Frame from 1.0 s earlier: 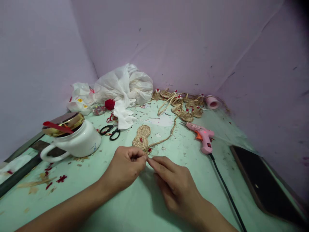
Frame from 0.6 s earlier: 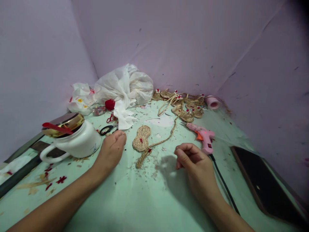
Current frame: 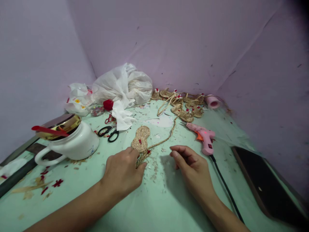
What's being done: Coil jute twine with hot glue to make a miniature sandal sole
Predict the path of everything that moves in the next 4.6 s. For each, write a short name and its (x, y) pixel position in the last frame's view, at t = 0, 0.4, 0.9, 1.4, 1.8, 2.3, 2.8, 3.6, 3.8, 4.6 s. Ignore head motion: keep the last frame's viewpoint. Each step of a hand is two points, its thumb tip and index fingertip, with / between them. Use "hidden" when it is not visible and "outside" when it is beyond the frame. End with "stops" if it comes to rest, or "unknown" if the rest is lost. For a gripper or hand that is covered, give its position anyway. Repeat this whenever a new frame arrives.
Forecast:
pink hot glue gun: (205, 135) (205, 135) (205, 135) (205, 135) (205, 135) (203, 134) (208, 134) (191, 166) (188, 166) (188, 165)
braided jute twine with coiled end: (146, 153) (153, 168) (151, 167) (149, 167) (150, 167) (149, 165) stops
left hand: (143, 161)/(139, 161) (144, 175)/(144, 179) (144, 177)/(147, 180) (145, 178)/(146, 182) (143, 182)/(145, 186) (139, 180)/(143, 183) (139, 181)/(142, 184) (141, 177)/(143, 179) (140, 177)/(143, 178) (141, 175)/(144, 175)
right hand: (172, 151)/(170, 149) (160, 173)/(159, 167) (160, 173)/(154, 172) (162, 173)/(155, 175) (168, 165)/(169, 151) (197, 138)/(206, 147) (206, 143)/(203, 146) (191, 175)/(192, 191) (188, 174)/(190, 190) (188, 172)/(196, 190)

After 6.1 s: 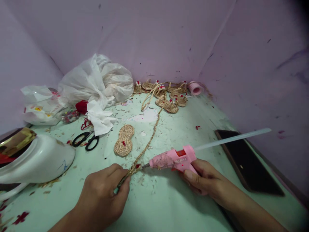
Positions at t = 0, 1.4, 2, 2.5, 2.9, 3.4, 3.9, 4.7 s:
pink hot glue gun: (178, 160) (176, 162) (187, 144) (187, 138) (186, 133) stops
braided jute twine with coiled end: (134, 169) (134, 167) (133, 171) (127, 172) (128, 172) (131, 171) (132, 170) (130, 168)
left hand: (128, 176)/(132, 177) (128, 175)/(131, 177) (125, 179)/(129, 178) (118, 182)/(124, 181) (118, 183)/(123, 186) (120, 181)/(124, 184) (120, 181)/(122, 189) (122, 179)/(122, 189)
right hand: (182, 171)/(183, 180) (181, 172)/(183, 180) (188, 149)/(190, 163) unknown

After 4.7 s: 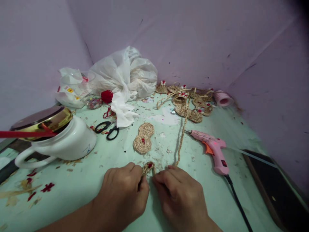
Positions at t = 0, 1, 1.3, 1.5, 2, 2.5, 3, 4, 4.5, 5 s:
braided jute twine with coiled end: (149, 167) (152, 173) (155, 176) (157, 177) (157, 177) (159, 177) (161, 178) (165, 185) (172, 176) (172, 176)
left hand: (141, 176)/(140, 185) (142, 177)/(150, 178) (149, 175)/(153, 177) (148, 175)/(151, 178) (153, 181)/(153, 182) (153, 182)/(152, 183) (153, 184)/(155, 185) (154, 170)/(159, 184) (166, 191)/(169, 204) (137, 150)/(117, 170)
right hand: (161, 177)/(156, 186) (163, 181)/(154, 172) (165, 182)/(157, 172) (163, 185)/(161, 180) (164, 185)/(160, 186) (166, 183)/(161, 183) (169, 186)/(164, 185) (170, 189)/(170, 174) (181, 183)/(179, 193) (206, 165)/(206, 179)

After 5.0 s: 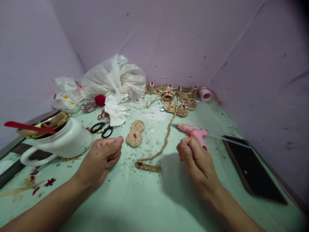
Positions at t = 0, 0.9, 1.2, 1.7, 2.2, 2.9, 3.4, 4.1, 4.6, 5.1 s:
pink hot glue gun: (196, 133) (196, 133) (196, 133) (196, 133) (196, 133) (196, 133) (196, 133) (195, 134) (210, 135) (188, 164)
braided jute twine with coiled end: (147, 166) (153, 160) (150, 162) (146, 165) (142, 165) (151, 162) (151, 162) (146, 166) stops
left hand: (125, 139)/(110, 157) (142, 172)/(149, 173) (144, 171)/(150, 171) (136, 163)/(142, 164) (131, 149)/(131, 157) (146, 155)/(146, 176) (118, 131)/(115, 147) (136, 170)/(137, 165) stops
right hand: (182, 146)/(183, 157) (159, 166)/(153, 166) (159, 164)/(151, 165) (158, 169)/(149, 164) (150, 170)/(147, 164) (149, 171)/(144, 151) (210, 132)/(207, 148) (190, 140)/(199, 144) (204, 150)/(207, 149) (190, 178)/(181, 177)

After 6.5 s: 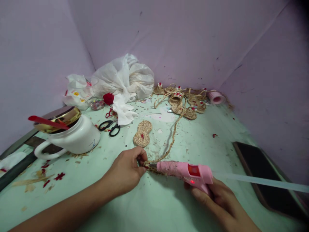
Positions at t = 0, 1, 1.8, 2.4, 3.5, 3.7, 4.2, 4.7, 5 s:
pink hot glue gun: (188, 173) (198, 178) (209, 177) (202, 180) (212, 183) (213, 184) (214, 179) (210, 141) (203, 142)
braided jute twine with coiled end: (151, 166) (154, 168) (155, 169) (155, 168) (157, 168) (157, 169) (156, 168) (154, 167) (154, 166)
left hand: (144, 168)/(144, 165) (144, 169)/(144, 165) (144, 169)/(144, 166) (144, 168)/(145, 168) (145, 167)/(144, 167) (145, 167)/(144, 166) (144, 168)/(143, 166) (142, 168)/(142, 168) (140, 171)/(141, 170)
right hand: (191, 188)/(184, 180) (202, 191)/(194, 185) (210, 194)/(198, 183) (208, 194)/(198, 184) (217, 195)/(205, 186) (218, 196)/(206, 187) (219, 188)/(213, 194) (212, 145)/(211, 153) (191, 138)/(183, 137)

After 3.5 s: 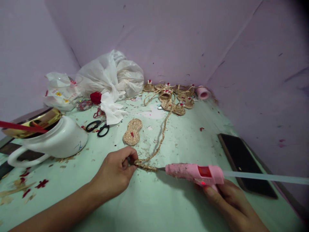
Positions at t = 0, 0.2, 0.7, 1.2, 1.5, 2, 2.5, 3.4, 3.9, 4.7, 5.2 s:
pink hot glue gun: (198, 174) (198, 175) (199, 170) (197, 135) (188, 136) stops
braided jute twine with coiled end: (145, 166) (145, 166) (145, 165) (144, 165) (144, 166) (143, 165) (142, 164) (142, 164) (137, 166) (134, 167) (133, 167)
left hand: (134, 166)/(134, 165) (134, 166)/(134, 165) (134, 166)/(133, 164) (131, 167)/(133, 166) (130, 170)/(132, 169) (132, 175)/(137, 164) (130, 171)/(134, 171) (129, 171)/(131, 173) stops
right hand: (202, 185)/(192, 178) (203, 186)/(193, 178) (203, 178)/(199, 184) (198, 138)/(198, 146) (178, 134)/(171, 133) (156, 144)/(148, 150) (161, 144)/(149, 148) (165, 159)/(152, 159) (143, 171)/(135, 161) (141, 168)/(137, 169) (144, 164)/(136, 169)

